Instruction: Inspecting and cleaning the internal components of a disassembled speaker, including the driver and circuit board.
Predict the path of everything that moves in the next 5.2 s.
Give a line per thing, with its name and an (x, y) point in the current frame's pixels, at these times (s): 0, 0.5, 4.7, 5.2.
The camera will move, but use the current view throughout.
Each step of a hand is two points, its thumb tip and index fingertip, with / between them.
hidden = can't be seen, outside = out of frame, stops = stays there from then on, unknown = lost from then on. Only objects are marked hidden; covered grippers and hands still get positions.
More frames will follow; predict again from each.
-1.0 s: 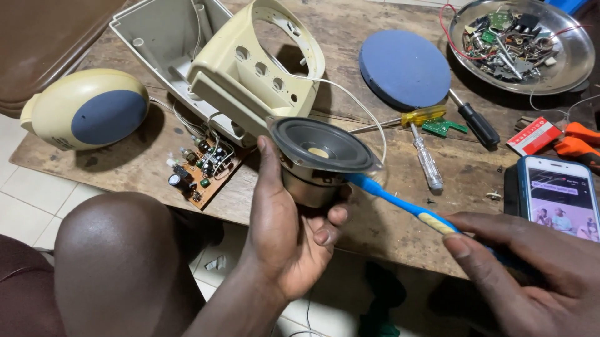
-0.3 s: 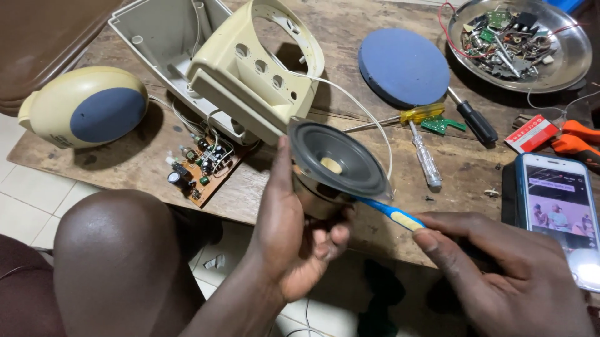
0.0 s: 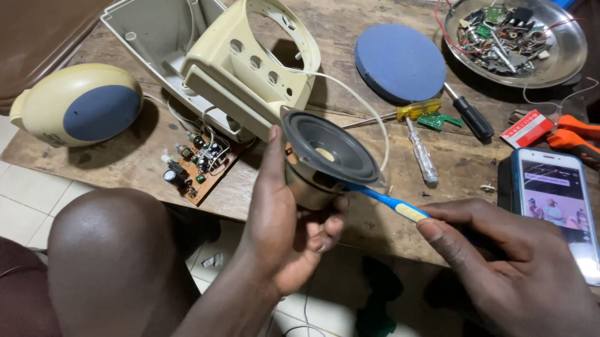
round black speaker driver: (325, 159) (323, 160) (320, 149) (317, 144)
blue and yellow toothbrush: (408, 211) (405, 230) (408, 205) (403, 199)
left hand: (274, 132)/(352, 176) (268, 126)/(346, 179) (261, 133)/(360, 144) (258, 131)/(356, 141)
right hand: (424, 230)/(417, 218) (427, 236)/(412, 251) unknown

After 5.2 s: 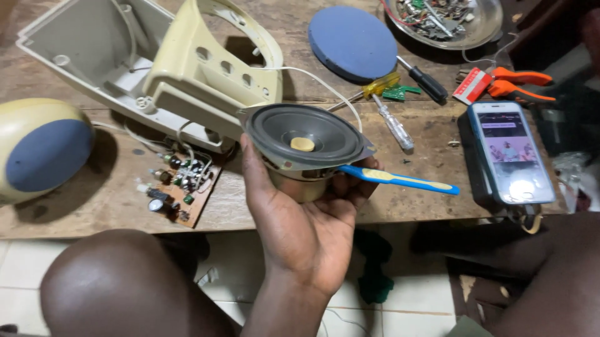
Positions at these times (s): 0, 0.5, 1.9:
round black speaker driver: (305, 146) (301, 146) (324, 157)
blue and yellow toothbrush: (398, 181) (393, 179) (364, 201)
left hand: (244, 147)/(340, 135) (231, 146)/(326, 128) (248, 141)/(292, 124)

